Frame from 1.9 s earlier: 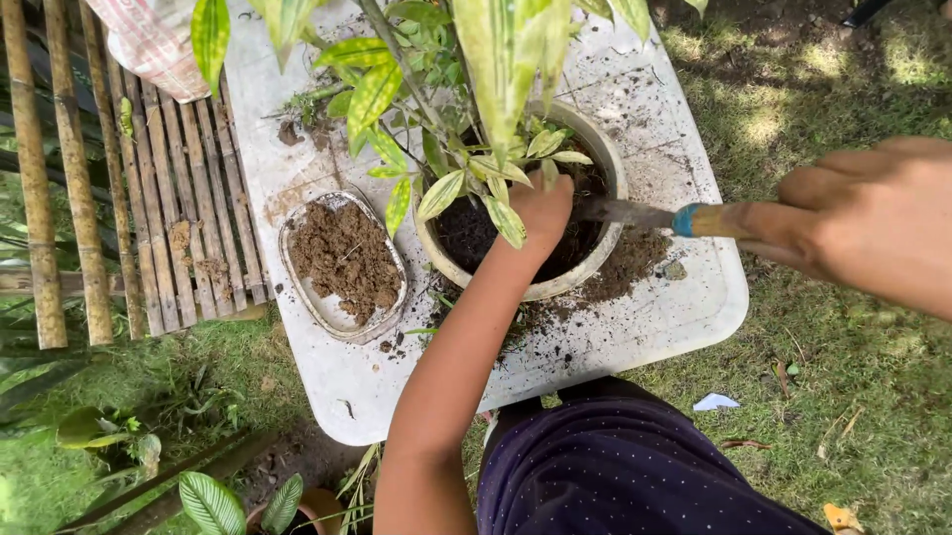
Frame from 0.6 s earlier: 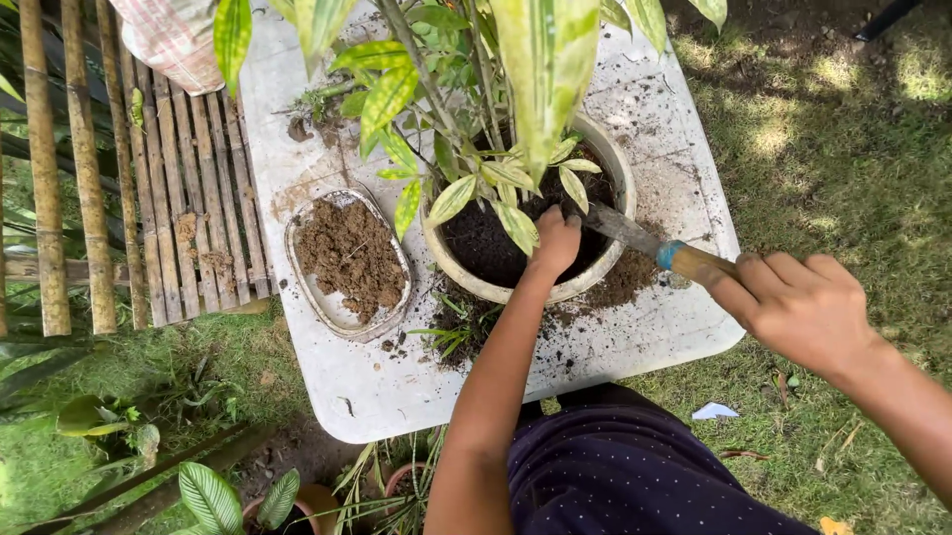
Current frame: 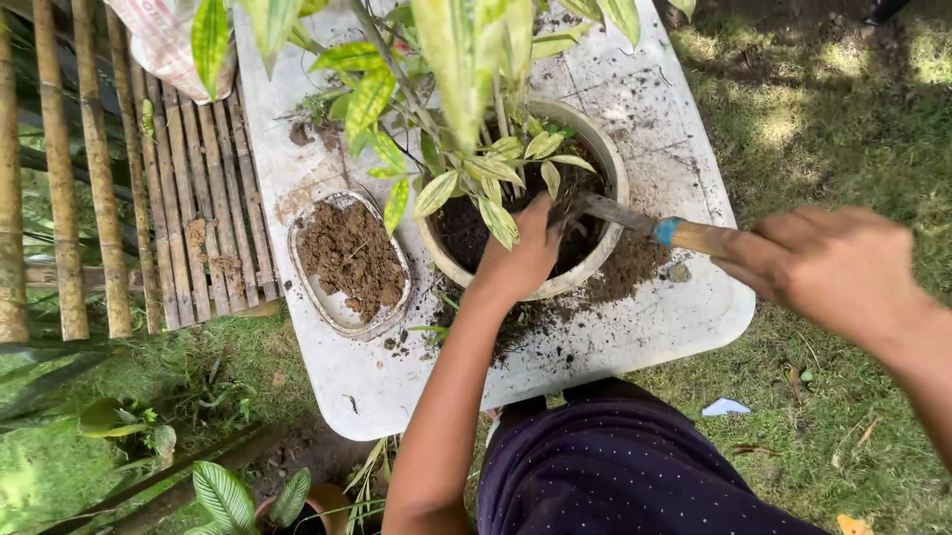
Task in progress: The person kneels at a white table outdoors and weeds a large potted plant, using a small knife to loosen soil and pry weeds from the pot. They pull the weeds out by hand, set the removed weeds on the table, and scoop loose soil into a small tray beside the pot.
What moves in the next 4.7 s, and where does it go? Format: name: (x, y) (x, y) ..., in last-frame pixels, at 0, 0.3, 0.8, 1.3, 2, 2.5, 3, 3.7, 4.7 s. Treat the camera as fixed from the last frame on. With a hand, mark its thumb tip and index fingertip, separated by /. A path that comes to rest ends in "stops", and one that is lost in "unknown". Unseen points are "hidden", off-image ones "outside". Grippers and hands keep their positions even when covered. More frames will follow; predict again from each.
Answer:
knife with wooden handle and blue collar: (666, 232) (644, 242) (619, 270) (622, 272) (604, 265) (618, 289) (598, 285) (623, 255) (603, 268)
small weed clump with roots: (562, 215) (498, 286) (484, 309) hidden hidden hidden hidden hidden hidden
left hand: (552, 228)/(545, 210) (481, 295)/(491, 272) (481, 321)/(481, 296) (531, 251)/(507, 252) (525, 279)/(525, 267) (483, 265)/(483, 249) (514, 223)/(507, 225) (491, 234)/(486, 225) (480, 294)/(476, 278)
right hand: (728, 257)/(746, 241) (700, 250)/(698, 233) (653, 279)/(664, 268) (668, 286)/(680, 280) (643, 284)/(646, 257) (661, 308)/(664, 280) (630, 311)/(628, 285) (663, 270)/(659, 243) (664, 279)/(651, 258)

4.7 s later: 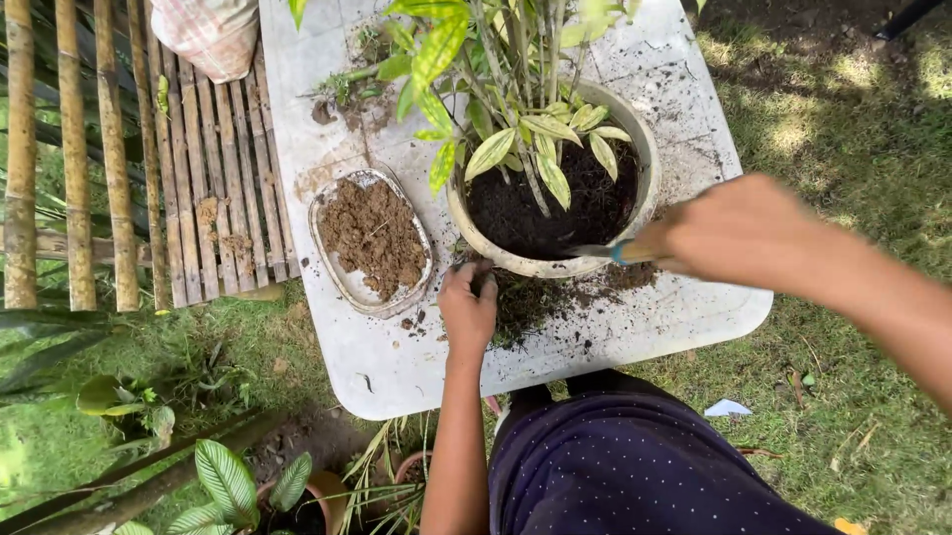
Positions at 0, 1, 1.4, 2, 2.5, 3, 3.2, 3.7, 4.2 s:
knife with wooden handle and blue collar: (619, 253) (648, 246) (646, 241) (621, 255) (552, 241) (575, 238) (577, 244) (631, 249) (643, 257)
pile of weeds and soil: (521, 306) (521, 306) (521, 306) (521, 306) (521, 306) (521, 306) (521, 306) (521, 306) (499, 296)
left hand: (492, 282)/(488, 265) (522, 249)/(505, 243) (521, 225)/(507, 221) (516, 224)/(508, 231) (524, 232)/(513, 233) (533, 241)/(522, 245) (561, 252)/(555, 257) (503, 251)/(503, 254) (553, 296)/(538, 277)
right hand: (681, 262)/(668, 242) (709, 247)/(679, 230) (697, 244)/(692, 229) (668, 282)/(660, 250) (581, 269)/(564, 238) (605, 268)/(601, 246) (612, 263)/(602, 247) (686, 281)/(682, 249) (685, 285)/(693, 263)

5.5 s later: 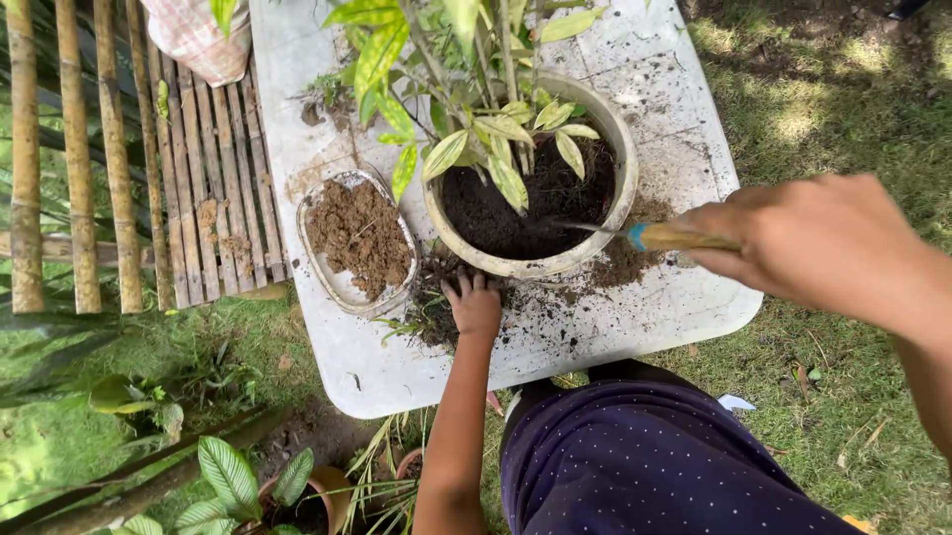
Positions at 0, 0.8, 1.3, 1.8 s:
left hand: (496, 296)/(494, 279) (530, 248)/(484, 243) (469, 233)/(449, 208) (525, 227)/(523, 212)
right hand: (685, 261)/(671, 233) (677, 252)/(642, 229) (720, 245)/(694, 216) (699, 228)/(694, 223)

